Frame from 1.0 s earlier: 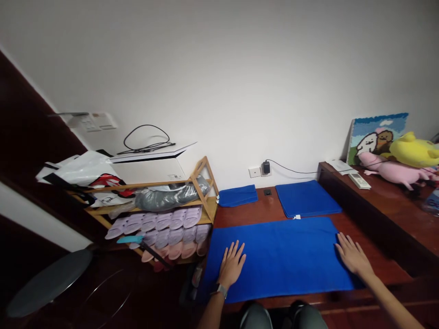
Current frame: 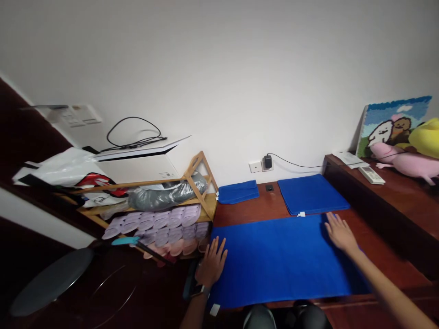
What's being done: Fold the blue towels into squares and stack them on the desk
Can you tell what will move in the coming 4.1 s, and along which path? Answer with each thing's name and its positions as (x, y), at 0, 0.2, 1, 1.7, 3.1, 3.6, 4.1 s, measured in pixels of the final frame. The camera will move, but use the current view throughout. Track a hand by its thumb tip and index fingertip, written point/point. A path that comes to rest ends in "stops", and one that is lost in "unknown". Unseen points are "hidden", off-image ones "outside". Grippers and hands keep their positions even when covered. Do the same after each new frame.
blue towel: (283, 260) (283, 260) (283, 260) (283, 260) (283, 260) (288, 262) (264, 274)
left hand: (226, 252)/(227, 239) (245, 263)/(247, 248) (219, 277)/(221, 261) (222, 245)/(221, 233) unknown
right hand: (324, 225)/(325, 216) (281, 252)/(278, 235) (361, 256)/(357, 242) (328, 226)/(327, 216) (340, 225)/(334, 218) (335, 220)/(336, 218) (290, 203)/(289, 204)

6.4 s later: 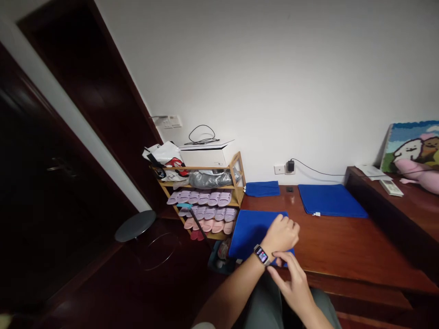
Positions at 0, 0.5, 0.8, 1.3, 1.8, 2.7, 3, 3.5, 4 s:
blue towel: (257, 233) (262, 236) (262, 236) (263, 236) (265, 242) (269, 254) (276, 265) (299, 242) (331, 274)
left hand: (295, 231)/(294, 228) (231, 250)/(231, 251) (231, 252)/(230, 252) (233, 248)/(231, 252) (232, 257)/(230, 258) (223, 233)/(222, 227) (231, 235)/(229, 231) (247, 221)/(248, 220) (271, 223)/(271, 223)
right hand: (273, 266)/(273, 257) (293, 255)/(298, 266) (296, 259)/(298, 265) (297, 256)/(296, 258) (302, 262)/(298, 268) (323, 254)/(314, 246) (330, 254)/(324, 249) (372, 243)/(365, 236) (413, 252)/(403, 252)

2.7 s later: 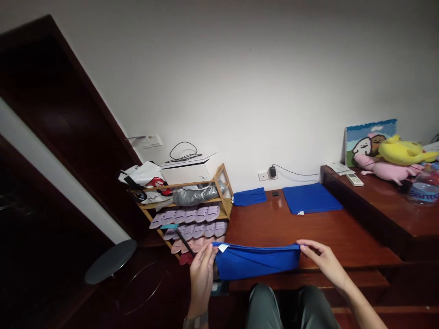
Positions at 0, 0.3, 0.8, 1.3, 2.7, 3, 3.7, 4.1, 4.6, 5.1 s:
blue towel: (258, 260) (265, 269) (282, 241) (312, 264) (311, 197) stops
blue towel: (250, 196) (250, 196) (250, 196) (250, 196) (250, 196) (250, 196) (250, 196) (250, 198) (264, 194) (276, 249)
left hand: (211, 247)/(210, 241) (219, 247)/(217, 244) (231, 230)/(232, 229) (254, 228)/(254, 228) (294, 212)/(297, 210) (260, 226)/(261, 221) (241, 236)/(242, 227) (241, 236)/(242, 227) (239, 235)/(242, 230) (271, 259)/(274, 251)
right hand: (302, 248)/(296, 243) (306, 246)/(303, 243) (333, 228)/(330, 224) (363, 230)/(360, 232) (342, 208)/(338, 205) (331, 224)/(328, 216) (256, 199)/(254, 196) (259, 188)/(259, 188) (273, 189)/(274, 191) (276, 260)/(275, 261)

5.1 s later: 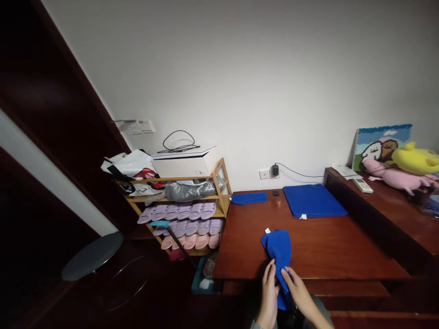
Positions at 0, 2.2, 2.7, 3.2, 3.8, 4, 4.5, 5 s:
blue towel: (279, 256) (309, 277) (307, 280) (288, 248) stops
left hand: (274, 268)/(277, 259) (211, 229)/(212, 228) (190, 258)/(193, 257) (230, 221)/(231, 223) (239, 239)/(240, 230) (240, 242)/(241, 232) (242, 232)/(242, 225) (242, 228)/(240, 219)
right hand: (281, 271)/(278, 270) (417, 244)/(412, 237) unknown

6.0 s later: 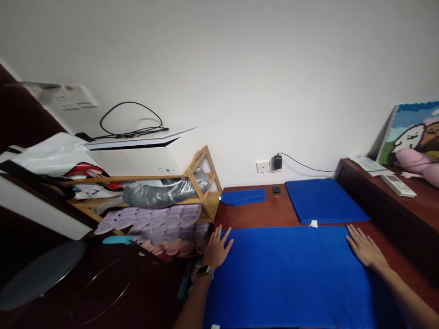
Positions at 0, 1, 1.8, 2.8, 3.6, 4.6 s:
left hand: (231, 239)/(230, 227) (231, 239)/(230, 227) (231, 238)/(230, 227) (230, 239)/(229, 227) (239, 286)/(238, 265) (231, 245)/(229, 230)
right hand: (345, 238)/(343, 223) (304, 243)/(302, 229) (331, 233)/(331, 223) (336, 242)/(335, 229) (373, 282)/(367, 262) (307, 243)/(306, 229)

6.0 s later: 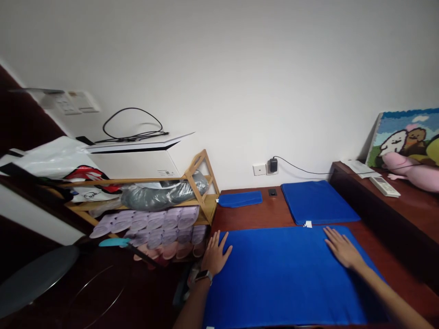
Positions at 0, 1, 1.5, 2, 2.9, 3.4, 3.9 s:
blue towel: (292, 277) (292, 277) (292, 277) (284, 274) (252, 281) (249, 281) (238, 300)
left hand: (229, 246)/(227, 232) (308, 272)/(308, 267) (399, 313)/(397, 302) unknown
right hand: (326, 242)/(323, 229) (348, 235)/(342, 226) (350, 234)/(342, 227) (346, 228)/(342, 224) (217, 246)/(209, 243) (219, 242)/(215, 243) (263, 246)/(260, 243)

